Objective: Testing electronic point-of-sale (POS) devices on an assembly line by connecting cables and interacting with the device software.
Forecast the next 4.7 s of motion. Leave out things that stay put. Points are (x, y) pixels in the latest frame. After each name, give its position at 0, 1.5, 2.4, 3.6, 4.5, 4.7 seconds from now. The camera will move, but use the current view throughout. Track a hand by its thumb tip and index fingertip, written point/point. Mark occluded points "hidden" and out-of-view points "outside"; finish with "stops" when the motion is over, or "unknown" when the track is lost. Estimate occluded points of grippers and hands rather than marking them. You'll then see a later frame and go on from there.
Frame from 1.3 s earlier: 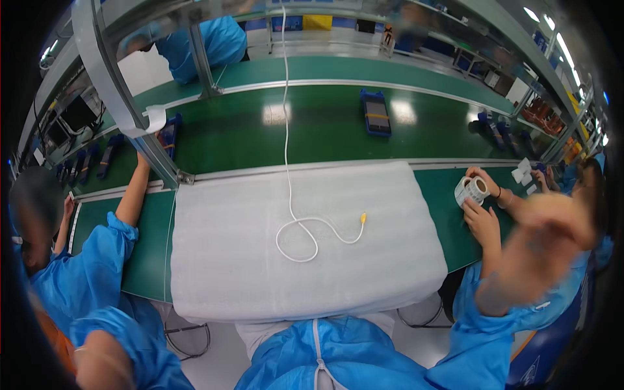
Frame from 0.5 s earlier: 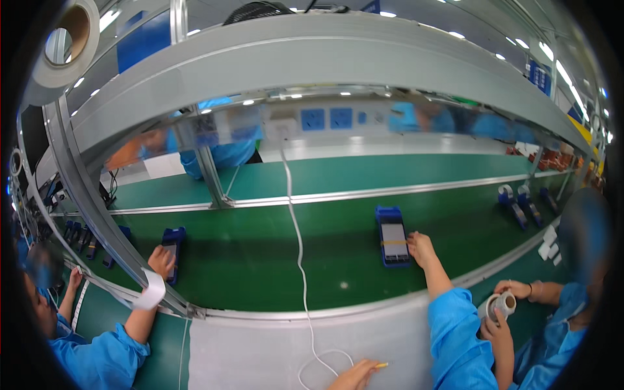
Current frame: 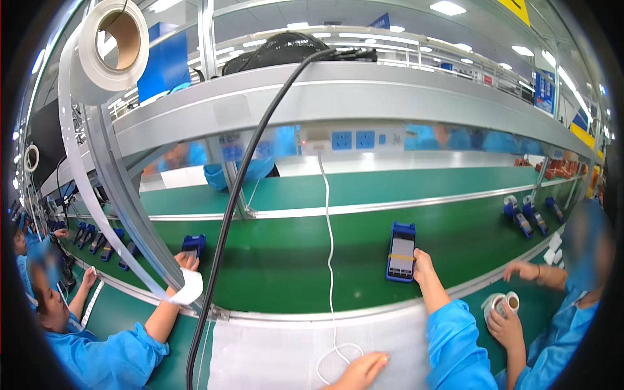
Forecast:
blue POS terminal with yellow band: (401, 253) (361, 347) (358, 348) stops
left hand: (387, 362)/(387, 355) (350, 374)/(359, 369) (345, 372)/(344, 372) (337, 365)/(344, 355) stops
right hand: (415, 248)/(406, 248) (396, 341)/(375, 341) (391, 349)/(374, 342) (377, 381)/(377, 333) stops

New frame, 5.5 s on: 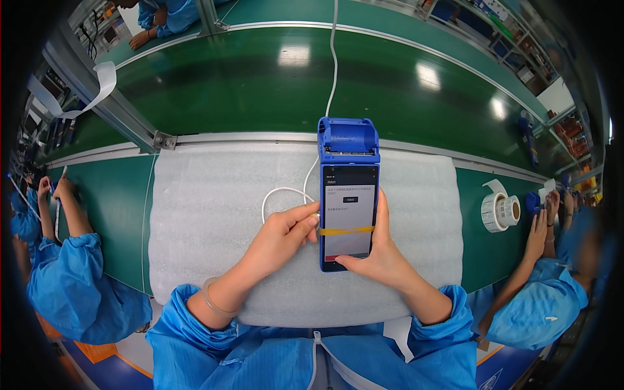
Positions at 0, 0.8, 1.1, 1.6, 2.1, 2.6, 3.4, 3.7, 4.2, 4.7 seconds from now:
blue POS terminal with yellow band: (348, 195) (345, 198) (344, 198) (344, 197) (345, 197) (345, 194) (352, 208) (352, 208) (352, 209) (383, 205)
right hand: (340, 256)/(376, 184) (354, 249)/(372, 182) (352, 251)/(371, 182) (340, 263)/(376, 183) (339, 256)/(376, 185) (380, 211)/(370, 182) (354, 259)/(393, 201) (386, 229)/(401, 191) (384, 205)/(367, 193) (405, 195)/(388, 185)

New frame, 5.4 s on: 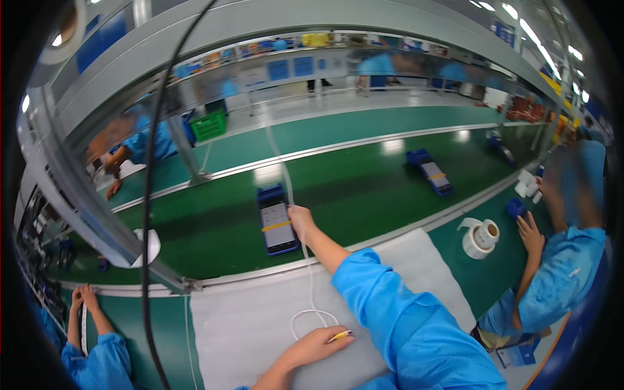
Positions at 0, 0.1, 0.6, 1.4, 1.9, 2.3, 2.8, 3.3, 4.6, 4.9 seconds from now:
white cable with yellow plug: (312, 297) (312, 297) (310, 293) (312, 290) (311, 296) (312, 295) (308, 291) (308, 292) (298, 299) (298, 299)
blue POS terminal with yellow band: (277, 220) (264, 247) stops
blue POS terminal with yellow band: (432, 173) (432, 173) (431, 175) (360, 284) (354, 297) (354, 295) (362, 302) stops
left hand: (354, 340)/(353, 338) (346, 338)/(346, 338) (343, 330)/(338, 329) (337, 311)/(341, 312) (346, 321)/(349, 322) (347, 320)/(347, 324) (343, 318)/(338, 311) (334, 340)/(329, 306) (349, 337)/(342, 305) (352, 344)/(348, 303)
right hand: (293, 206)/(288, 205) (308, 198)/(306, 194) (443, 172)/(445, 177) (384, 273)/(375, 271) (380, 293)/(371, 288) (381, 296)/(378, 278) (381, 309)/(385, 284) (389, 332)/(392, 281) (389, 313)/(394, 271) (386, 326)/(396, 276)

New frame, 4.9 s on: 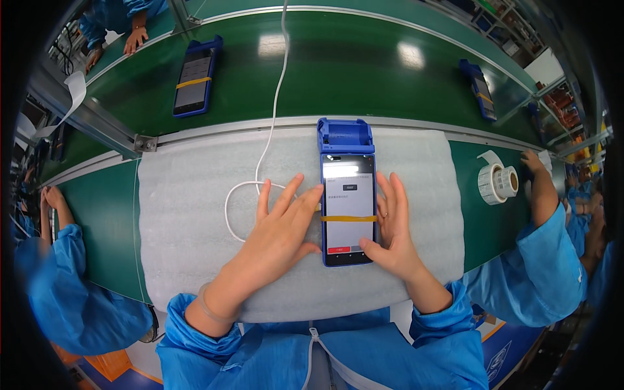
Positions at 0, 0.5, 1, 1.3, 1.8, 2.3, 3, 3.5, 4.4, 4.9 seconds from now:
blue POS terminal with yellow band: (347, 194) (350, 190) (348, 190) (347, 190) (346, 191) (345, 192) (345, 191) (345, 193) (270, 53) (222, 63)
left hand: (314, 251)/(322, 192) (315, 262)/(326, 193) (315, 263)/(325, 193) (312, 256)/(311, 187) (316, 257)/(315, 195) (314, 261)/(317, 193) (304, 233)/(314, 202) (310, 217)/(313, 202) (314, 224)/(304, 218) (296, 218)/(301, 220)
right hand: (364, 239)/(394, 174) (347, 249)/(379, 183) unknown

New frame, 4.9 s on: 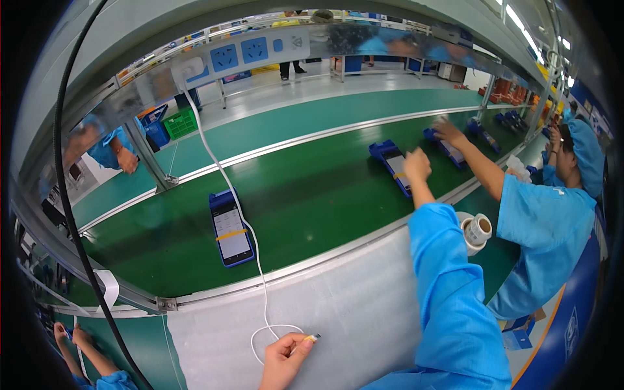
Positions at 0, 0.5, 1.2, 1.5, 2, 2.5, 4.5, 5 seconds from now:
blue POS terminal with yellow band: (395, 168) (369, 202) (330, 321) (329, 318) (331, 320) (335, 320) hidden (334, 318)
left hand: (311, 341)/(316, 341) (310, 334)/(317, 337) (327, 335)/(331, 340) (327, 334)/(330, 336) (324, 332)/(322, 330) (315, 334)/(306, 316) (314, 334)/(317, 321) (315, 333)/(316, 316)
right hand: (407, 155)/(413, 154) (382, 196)/(377, 197) (364, 309)/(352, 300) (366, 312)/(360, 289) (362, 316)/(361, 290) (373, 341)/(372, 294) unknown

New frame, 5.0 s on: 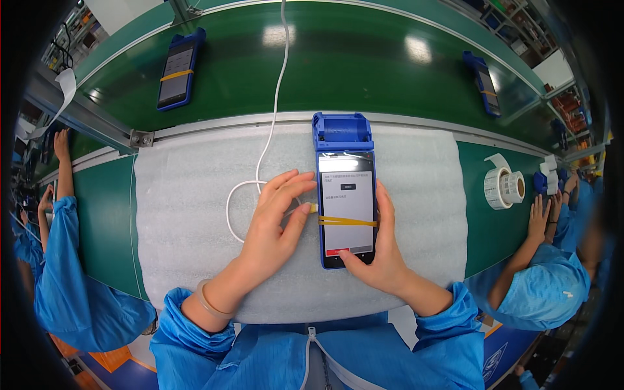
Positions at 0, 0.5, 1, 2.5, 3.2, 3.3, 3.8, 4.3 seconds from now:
white cable with yellow plug: (257, 172) (257, 172) (257, 172) (261, 162) (263, 163) (269, 157) (253, 184) (269, 169)
blue POS terminal with yellow band: (346, 192) (346, 192) (344, 192) (284, 55) (260, 57) stops
blue POS terminal with yellow band: (485, 86) (485, 86) (485, 86) (485, 86) (449, 76) (442, 74) (362, 179) (352, 188)
left hand: (308, 209)/(317, 185) (306, 209)/(317, 185) (298, 210)/(315, 186) (304, 209)/(300, 213) (316, 222)/(311, 215) (320, 213)/(317, 207) (285, 183)/(302, 180) (323, 206)/(322, 214)
right hand: (344, 250)/(377, 188) (350, 252)/(378, 189) (337, 257)/(373, 191) (296, 50)/(287, 46) (447, 78)/(447, 81) (436, 73)/(434, 72) (347, 163)/(342, 148) (370, 188)/(357, 171)

